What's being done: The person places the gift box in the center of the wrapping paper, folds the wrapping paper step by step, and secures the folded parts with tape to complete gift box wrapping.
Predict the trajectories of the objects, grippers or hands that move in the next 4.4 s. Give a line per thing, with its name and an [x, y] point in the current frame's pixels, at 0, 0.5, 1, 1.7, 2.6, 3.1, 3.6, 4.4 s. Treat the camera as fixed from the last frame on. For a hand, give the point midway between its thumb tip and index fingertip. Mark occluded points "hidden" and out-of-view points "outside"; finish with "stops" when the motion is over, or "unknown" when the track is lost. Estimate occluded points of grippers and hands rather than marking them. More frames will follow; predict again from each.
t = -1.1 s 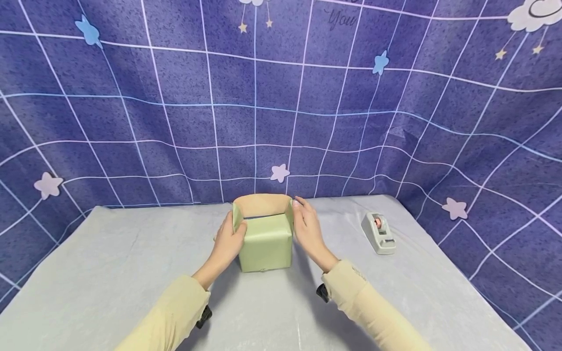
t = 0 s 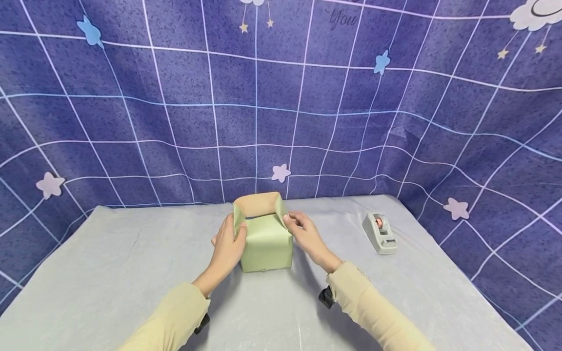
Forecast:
left hand: [236, 218] [238, 219] [238, 219] [239, 219] [236, 214] [242, 210] [236, 211] [248, 217]

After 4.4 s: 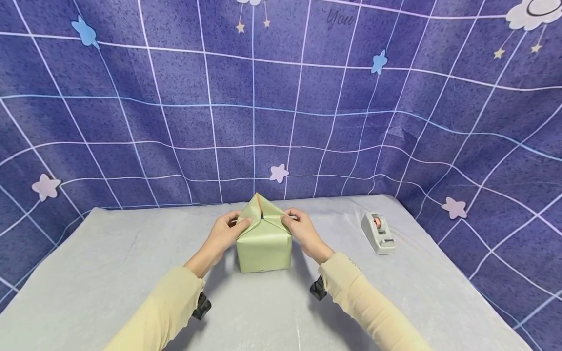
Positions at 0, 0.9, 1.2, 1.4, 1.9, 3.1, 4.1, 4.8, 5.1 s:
right hand: [275, 218] [274, 218] [274, 218] [274, 218] [275, 219] [274, 218] [275, 219] [261, 200] [257, 197]

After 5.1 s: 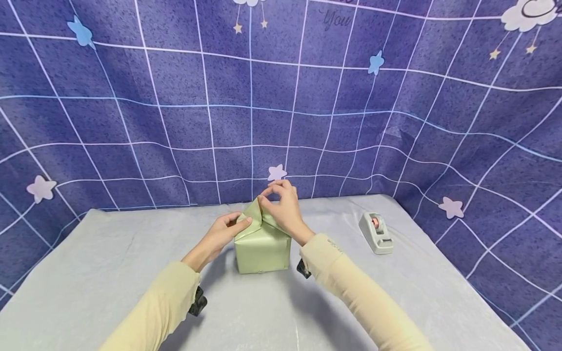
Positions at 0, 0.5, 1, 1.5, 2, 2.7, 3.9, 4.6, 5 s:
right hand: [255, 197] [263, 197] [274, 217] stops

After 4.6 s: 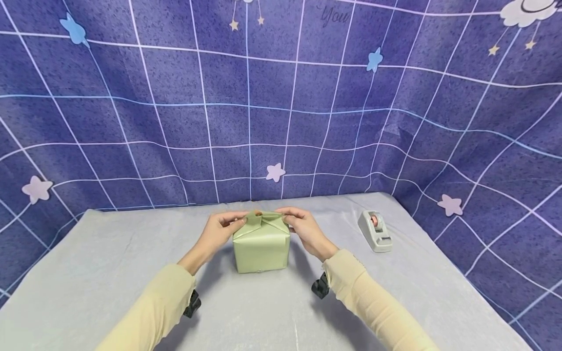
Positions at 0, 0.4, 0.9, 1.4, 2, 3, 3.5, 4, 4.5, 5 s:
left hand: [242, 216] [246, 223] [246, 230] [245, 232] [248, 234] [247, 239] unknown
right hand: [273, 215] [272, 216] [273, 217] [274, 215] [277, 214] [286, 214] [324, 211] [365, 218] [375, 236] [378, 239]

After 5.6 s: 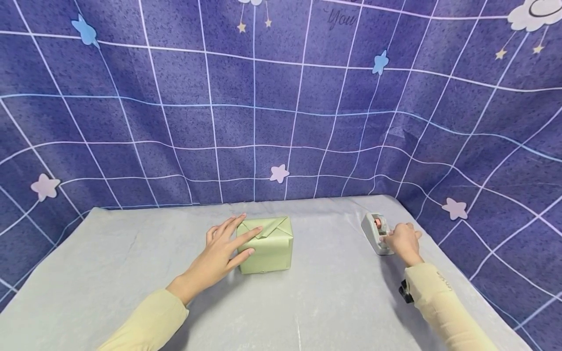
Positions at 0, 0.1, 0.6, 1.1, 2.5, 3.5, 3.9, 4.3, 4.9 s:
piece of clear tape: hidden hidden hidden hidden [389, 238] [389, 243] [396, 243] [394, 237] [349, 220]
right hand: [381, 240] [380, 240] [385, 232] [384, 232] [386, 243] [387, 245] [388, 250] [392, 236] [344, 222]

